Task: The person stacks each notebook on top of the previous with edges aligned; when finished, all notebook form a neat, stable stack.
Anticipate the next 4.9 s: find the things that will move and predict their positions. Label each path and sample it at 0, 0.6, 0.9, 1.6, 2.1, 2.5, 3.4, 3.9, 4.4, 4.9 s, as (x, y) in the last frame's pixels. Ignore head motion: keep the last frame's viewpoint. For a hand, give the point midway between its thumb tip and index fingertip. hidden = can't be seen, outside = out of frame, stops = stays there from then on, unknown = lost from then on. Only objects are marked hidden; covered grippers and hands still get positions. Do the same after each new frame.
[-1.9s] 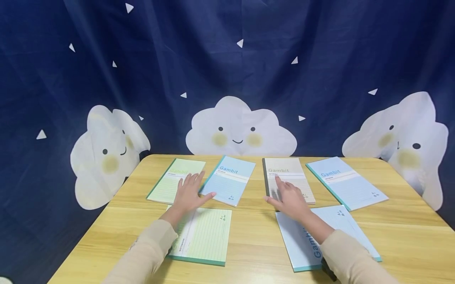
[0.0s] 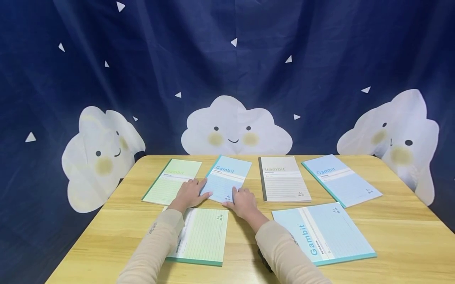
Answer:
light blue Gambit notebook: (225, 179) (225, 179) (226, 180) (230, 178) (240, 175) (255, 173) (282, 174) (284, 176) stops
left hand: (207, 186) (204, 186) (204, 187) (210, 186) (221, 187) (238, 186) (266, 186) (269, 187) stops
right hand: (227, 198) (230, 198) (234, 196) (244, 190) (256, 187) (272, 184) (299, 185) (301, 188) stops

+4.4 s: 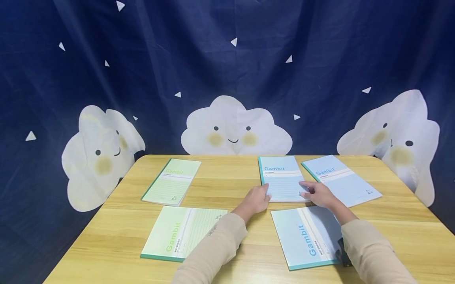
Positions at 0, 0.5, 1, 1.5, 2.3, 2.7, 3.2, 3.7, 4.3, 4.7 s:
light blue Gambit notebook: (320, 234) (320, 234) (320, 234) (322, 235) (321, 237) (319, 239) (319, 241) (318, 239) (310, 217) (300, 194)
left hand: (269, 190) (268, 190) (269, 191) (287, 215) (293, 257) (285, 252) (280, 246) (271, 223) (258, 195) (266, 193)
right hand: (301, 189) (299, 190) (300, 190) (310, 198) (321, 218) (324, 224) (330, 224) (337, 223) (333, 205) (325, 193)

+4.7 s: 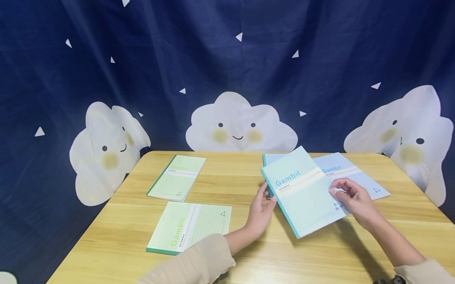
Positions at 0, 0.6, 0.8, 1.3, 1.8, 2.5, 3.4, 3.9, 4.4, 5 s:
light blue Gambit notebook: (306, 192) (301, 183) (297, 178) (288, 169) (287, 172) stops
left hand: (271, 191) (285, 207) (281, 200) (273, 186) (273, 186) (274, 187) (276, 187) (308, 210) (336, 222) (342, 221)
right hand: (331, 191) (325, 188) (320, 185) (310, 181) (308, 183) (307, 186) (316, 184) (363, 196) (371, 200) (368, 208)

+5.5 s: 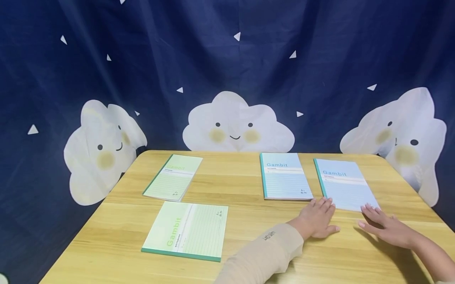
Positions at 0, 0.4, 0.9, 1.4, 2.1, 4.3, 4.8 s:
light blue Gambit notebook: (344, 183) (345, 185) (345, 192) (347, 200) (346, 207) (345, 198) (331, 181)
left hand: (340, 219) (339, 219) (336, 228) (331, 236) (330, 239) (328, 197) (311, 185)
right hand: (363, 215) (369, 206) (379, 197) (378, 207) (369, 216) unknown

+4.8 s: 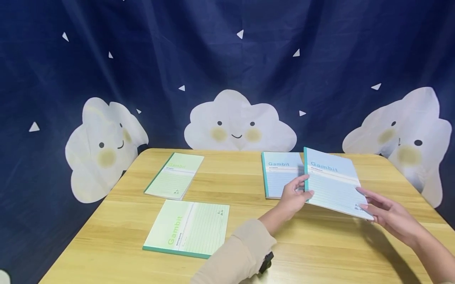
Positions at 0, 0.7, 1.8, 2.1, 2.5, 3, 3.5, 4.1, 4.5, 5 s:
light blue Gambit notebook: (334, 181) (304, 163) (287, 172) stops
left hand: (313, 185) (284, 172) (271, 187) (271, 185) (269, 184) (269, 184) (255, 179) (234, 196) (218, 212) unknown
right hand: (362, 199) (326, 175) (308, 183) (308, 183) (307, 184) (306, 184) (293, 180) (262, 199) (238, 221) (223, 227)

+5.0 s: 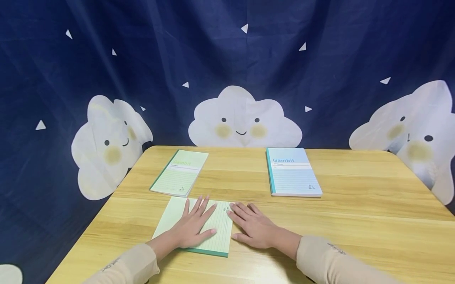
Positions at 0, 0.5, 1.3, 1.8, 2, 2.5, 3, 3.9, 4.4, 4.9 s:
light green Gambit notebook: (194, 224) (194, 225) (215, 223) (228, 221) (231, 217) (234, 207) (240, 199) (245, 193) stops
right hand: (229, 225) (228, 226) (249, 228) (263, 225) (265, 225) (261, 226) (257, 228) (259, 213) (262, 204) (258, 208)

